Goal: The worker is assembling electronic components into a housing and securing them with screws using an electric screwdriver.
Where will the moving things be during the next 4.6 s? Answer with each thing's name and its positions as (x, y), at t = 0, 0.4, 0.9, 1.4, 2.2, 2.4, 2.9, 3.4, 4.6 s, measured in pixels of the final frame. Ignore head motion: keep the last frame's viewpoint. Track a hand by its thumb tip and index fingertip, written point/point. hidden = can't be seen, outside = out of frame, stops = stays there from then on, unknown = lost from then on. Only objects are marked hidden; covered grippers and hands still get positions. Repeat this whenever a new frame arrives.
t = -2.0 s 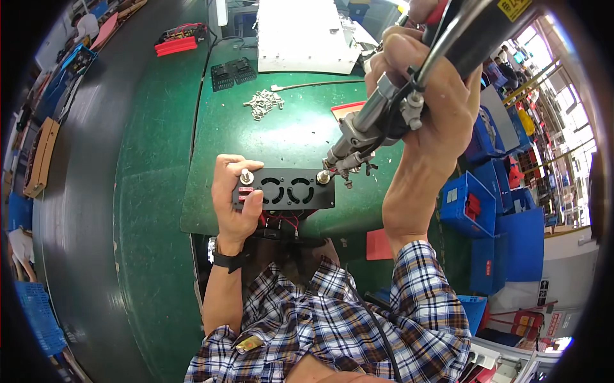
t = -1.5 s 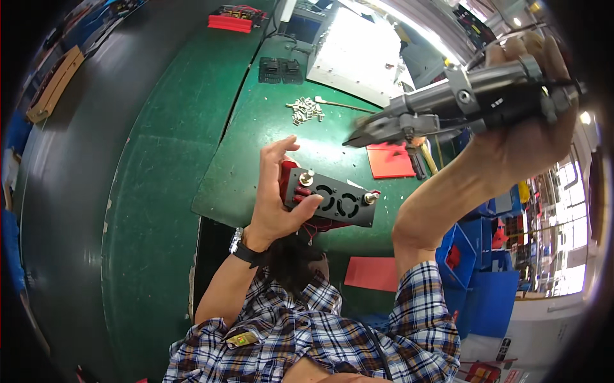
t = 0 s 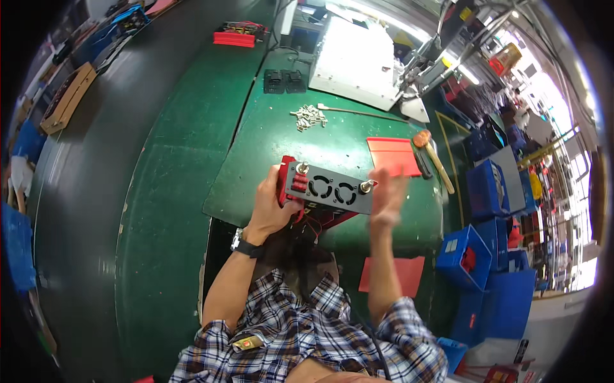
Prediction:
red inverter with black end panels: (324, 193) (303, 197) (286, 153) (311, 173) (311, 182) (309, 186) (313, 195) (317, 194) (300, 188)
small metal blade: hidden (371, 193) (361, 187) (369, 172) hidden hidden hidden (364, 186) hidden
left hand: (308, 199)/(288, 167) (255, 216)/(252, 173) (250, 122)/(244, 110) (284, 188)/(278, 171) (293, 205)/(281, 179) (291, 207)/(289, 183) (295, 224)/(294, 199) (293, 223)/(294, 203) (291, 213)/(290, 194)
right hand: (379, 209)/(400, 156) (324, 180)/(315, 175) (360, 193)/(369, 178) (374, 183)/(375, 178) (366, 199)/(354, 180) (367, 205)/(355, 185) (377, 212)/(359, 201) (373, 184)/(369, 173) (334, 201)/(322, 187)

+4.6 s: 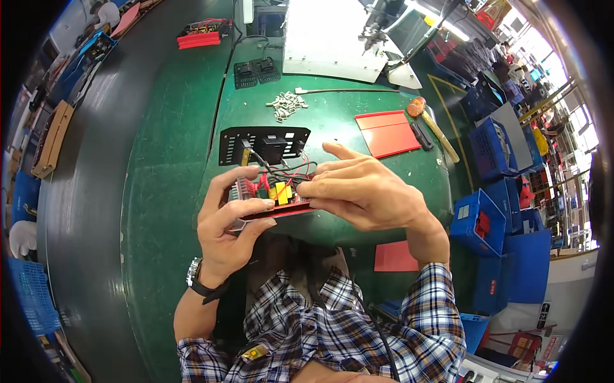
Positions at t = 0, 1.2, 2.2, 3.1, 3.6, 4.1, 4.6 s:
red inverter with black end panels: (280, 194) (305, 207) (297, 181) (306, 180) (302, 182) (306, 185) (307, 188)
left hand: (275, 222)/(269, 203) (286, 238)/(289, 218) (295, 208)/(274, 159) (293, 206)/(255, 142) (293, 211)/(253, 144) (293, 215)/(257, 153) (293, 218)/(269, 164)
right hand: (321, 203)/(304, 191) (303, 167)/(292, 150) (331, 192)/(303, 153) (336, 207)/(314, 162) (338, 207)/(306, 170) (337, 209)/(307, 170) (343, 215)/(309, 174)

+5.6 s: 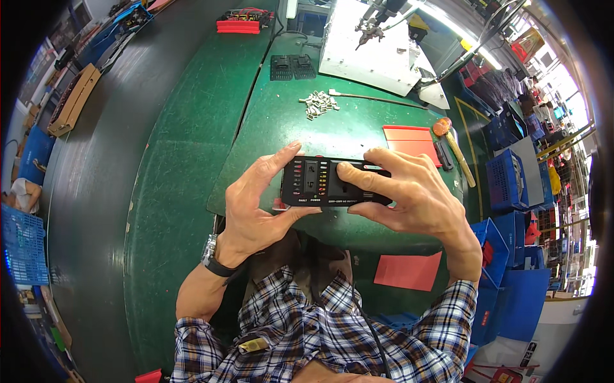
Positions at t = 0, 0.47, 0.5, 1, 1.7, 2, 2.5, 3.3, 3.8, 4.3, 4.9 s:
electric screwdriver: (384, 15) (384, 15) (384, 15) (384, 15) (384, 15) (384, 15) (384, 15) (478, 78) (555, 152) (549, 148) (570, 173)
red inverter with black end panels: (334, 183) (334, 181) (335, 181) (334, 181) (338, 178) (336, 168) (341, 156) (342, 161) (348, 168) (354, 166) (337, 171)
left hand: (317, 210)/(296, 146) (315, 210)/(296, 146) (316, 210)/(296, 146) (314, 209)/(309, 157) (313, 207)/(318, 156) (310, 195)/(324, 156) (319, 181)/(351, 158) (320, 185)/(356, 163) (319, 188)/(355, 167) (330, 188)/(363, 166) (329, 184)/(315, 137)
right hand: (363, 214)/(343, 171) (362, 213)/(343, 168) (362, 214)/(343, 168) (361, 213)/(340, 168) (360, 210)/(358, 147) (356, 197)/(353, 136) (355, 187)/(353, 133) (502, 35)/(493, 26) unknown

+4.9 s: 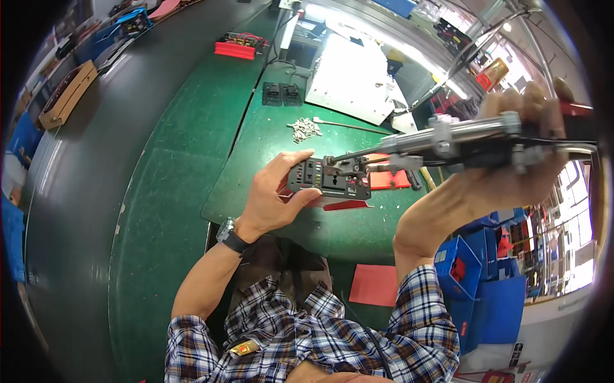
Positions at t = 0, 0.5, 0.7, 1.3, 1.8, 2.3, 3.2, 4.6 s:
electric screwdriver: (480, 144) (434, 121) (430, 120) (435, 58) (437, 51) hidden hidden (386, 19)
left hand: (321, 192)/(311, 154) (316, 191)/(312, 154) (317, 191)/(310, 152) (314, 190)/(287, 141) (303, 196)/(290, 166) (120, 218)/(105, 200) (166, 166)/(174, 175) (268, 228)/(264, 240)
right hand: (551, 116)/(544, 74) (421, 67)/(452, 32) (400, 64)/(437, 33) (463, 31)/(455, 31) (379, 113)/(383, 76) (421, 251)/(427, 246) (421, 366)/(417, 369) (483, 343)/(480, 344)

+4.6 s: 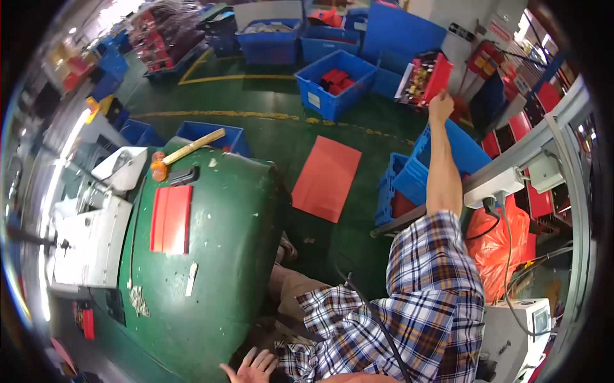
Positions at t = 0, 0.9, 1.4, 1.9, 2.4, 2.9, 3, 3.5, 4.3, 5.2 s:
electric screwdriver: (29, 237) (29, 237) (29, 237) (29, 237) (29, 237) (62, 224) (73, 229) (114, 225) (118, 209) (104, 260)
red inverter with black end panels: (424, 79) (198, 338) (207, 366) (184, 360) stops
left hand: (222, 367)/(237, 358) outside/(157, 360) outside/(177, 371) outside/(162, 366) (205, 338)/(168, 345) (187, 345)/(170, 342) (188, 348)/(171, 344) (202, 337)/(167, 341) stops
right hand: (440, 90)/(438, 92) (195, 288)/(196, 295) (193, 309)/(187, 314) (180, 330)/(169, 324) (127, 301)/(113, 289) (33, 267)/(35, 269) (40, 273)/(40, 272) unknown

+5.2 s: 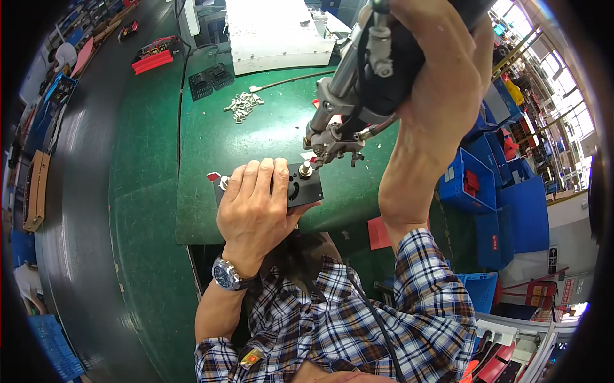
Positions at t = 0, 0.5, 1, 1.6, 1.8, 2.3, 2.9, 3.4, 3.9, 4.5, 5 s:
electric screwdriver: (379, 67) (348, 74) (381, 9) (277, 42) (284, 42) (286, 42) (282, 42) outside outside stops
red inverter with black end panels: (269, 189) (264, 190) (270, 187) (263, 190) (264, 190) (262, 190) (263, 188) (267, 186) (256, 191) (225, 200) (226, 173)
left hand: (316, 197)/(278, 160) (310, 196)/(273, 160) (317, 195)/(279, 160) (296, 182)/(283, 160) (295, 182)/(283, 160) (292, 181)/(284, 162) (294, 179)/(286, 162) (314, 196)/(281, 157) (227, 223)/(212, 191) (193, 204)/(189, 188) (195, 184)/(171, 163)

